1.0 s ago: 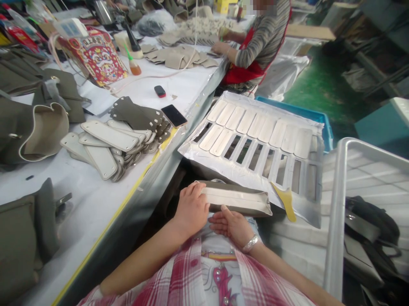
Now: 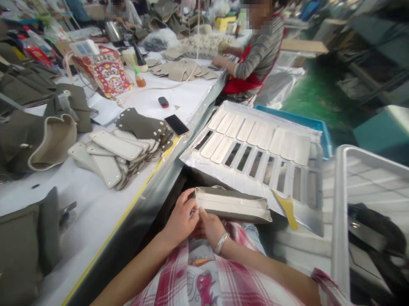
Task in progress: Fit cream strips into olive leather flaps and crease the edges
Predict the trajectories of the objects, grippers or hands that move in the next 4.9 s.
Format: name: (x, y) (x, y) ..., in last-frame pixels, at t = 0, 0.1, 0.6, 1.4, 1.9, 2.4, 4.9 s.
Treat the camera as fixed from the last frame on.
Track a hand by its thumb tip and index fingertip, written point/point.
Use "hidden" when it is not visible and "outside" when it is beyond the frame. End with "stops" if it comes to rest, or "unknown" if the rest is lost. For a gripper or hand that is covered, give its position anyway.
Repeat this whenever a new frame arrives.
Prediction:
olive leather bag with cream strip: (233, 205) (232, 211) (229, 211) (238, 213) (235, 205) (233, 203) (240, 214)
yellow plastic creasing tool: (288, 208) (288, 208) (290, 208) (286, 219) (276, 209) (273, 203) (289, 239)
left hand: (193, 210)/(195, 212) (196, 212)/(201, 203) (254, 228)/(252, 202) (262, 226)/(272, 203) (263, 201)/(271, 203) (258, 200)/(262, 208) (269, 232)/(278, 202)
right hand: (198, 208)/(192, 226) (207, 214)/(203, 239) (288, 223)/(295, 214) (288, 212)/(294, 227) (268, 192)/(274, 204) (262, 188)/(268, 198) (290, 239)/(284, 235)

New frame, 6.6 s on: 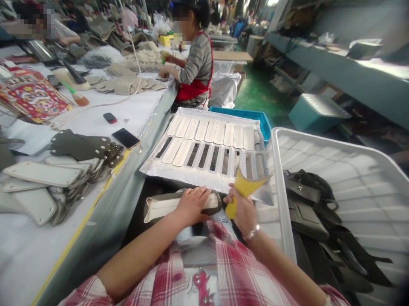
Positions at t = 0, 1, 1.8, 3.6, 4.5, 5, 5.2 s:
yellow plastic creasing tool: (242, 190) (226, 171) hidden hidden (155, 189) (153, 189) (151, 189)
left hand: (211, 218)/(211, 191) (213, 215)/(213, 190) (212, 212)/(212, 192) (173, 207)/(170, 188) (142, 202)/(153, 194) (131, 210)/(157, 202) (124, 211)/(154, 199)
right hand: (234, 190)/(233, 192) (217, 172)/(217, 175) unknown

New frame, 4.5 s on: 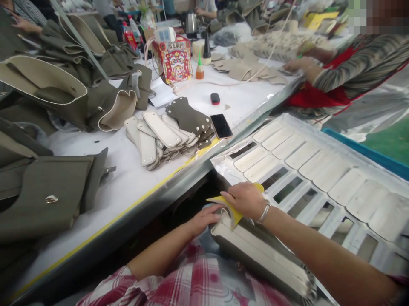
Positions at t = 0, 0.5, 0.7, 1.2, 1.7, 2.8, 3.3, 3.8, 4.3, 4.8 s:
olive leather bag with cream strip: (261, 252) (262, 255) (262, 252) (261, 253) (261, 257) (270, 247) (267, 261) (264, 259) (262, 266) (263, 268)
yellow plastic creasing tool: (235, 207) (233, 205) (231, 203) (232, 204) (235, 209) (257, 228) (323, 280) (277, 288) (232, 295) (202, 267)
left hand: (220, 215)/(229, 209) (202, 209)/(222, 215) (196, 204)/(222, 210) (210, 210)/(215, 225) (213, 214)/(217, 224) (238, 216)/(237, 209) (224, 220)/(231, 211) (222, 220)/(231, 214) (214, 210)/(227, 212) (203, 210)/(225, 211)
right hand: (223, 192)/(234, 199) (215, 198)/(225, 199) (214, 199)/(223, 197) (214, 203)/(221, 201) (217, 205)/(224, 206) (240, 214)/(242, 218) (313, 253)/(298, 245) unknown

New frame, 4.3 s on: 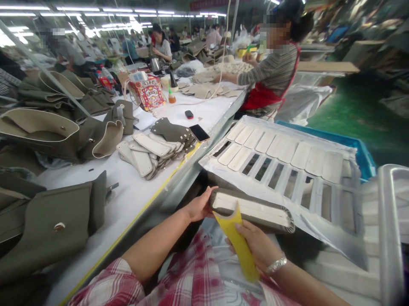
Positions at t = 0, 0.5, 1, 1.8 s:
olive leather bag with cream strip: (252, 212) (251, 211) (254, 204) (259, 205)
yellow plastic creasing tool: (238, 238) (213, 230) (216, 219) (221, 217)
left hand: (210, 186)/(220, 188) (202, 188)/(218, 188) (209, 186)/(221, 187) (220, 186)/(223, 187)
right hand: (233, 223)/(231, 223) (216, 220)/(213, 231) (219, 213)/(219, 229) (223, 212)/(222, 229)

